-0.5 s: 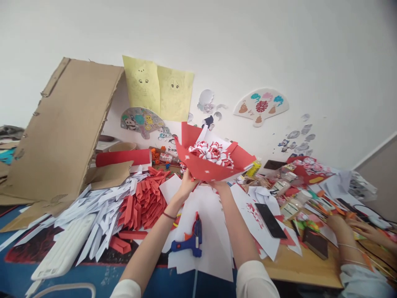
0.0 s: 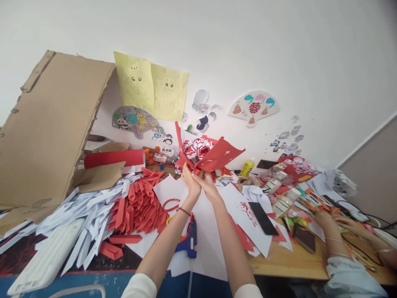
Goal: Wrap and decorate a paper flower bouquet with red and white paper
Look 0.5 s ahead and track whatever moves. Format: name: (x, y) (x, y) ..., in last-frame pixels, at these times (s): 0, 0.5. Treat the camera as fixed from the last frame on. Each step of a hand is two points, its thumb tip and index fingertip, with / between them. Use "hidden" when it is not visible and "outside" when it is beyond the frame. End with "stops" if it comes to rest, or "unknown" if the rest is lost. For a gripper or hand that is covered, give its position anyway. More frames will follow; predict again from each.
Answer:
right hand: (194, 174)/(195, 168) (206, 164)/(206, 161)

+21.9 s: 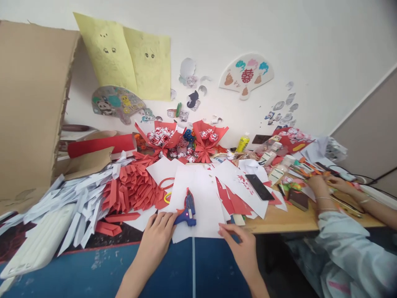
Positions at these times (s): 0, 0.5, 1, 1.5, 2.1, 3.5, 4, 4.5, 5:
small red paper piece: hidden hidden hidden hidden hidden (183, 152) (197, 165) (186, 170) (194, 166)
left hand: (173, 223)/(179, 213) (174, 223)/(177, 212) (165, 229)/(174, 220) (173, 222)/(179, 213) (178, 220)/(179, 216) (173, 220)/(176, 216) (174, 213)/(175, 206) (184, 167)/(178, 175) (169, 191)/(174, 187)
right hand: (222, 228)/(219, 228) (218, 259)/(218, 284) (221, 248)/(217, 246) (221, 229)/(217, 225) (220, 230)/(216, 228) (185, 148)/(184, 150) (200, 160)/(200, 160) (190, 170)/(189, 167) (196, 166)/(197, 168)

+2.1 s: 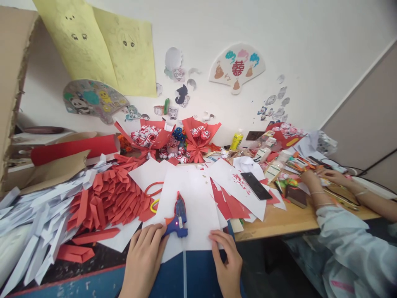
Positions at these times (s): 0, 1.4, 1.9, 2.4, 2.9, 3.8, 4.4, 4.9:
small red paper piece: hidden (172, 153) (186, 166) (173, 173) (184, 168) (195, 155) stops
scissors with red and yellow handles: (155, 197) (155, 197) (155, 197) hidden hidden hidden (164, 169) (166, 171)
left hand: (165, 234)/(167, 229) (159, 235)/(164, 228) (160, 227)/(161, 218) (169, 170)/(164, 180) (156, 198)/(162, 193) unknown
right hand: (216, 243)/(211, 240) (174, 148)/(174, 150) (189, 161)/(190, 161) (177, 173)/(177, 169) (186, 168)/(188, 170) (196, 157)/(197, 161) (192, 158)/(193, 159) (193, 158)/(193, 156)

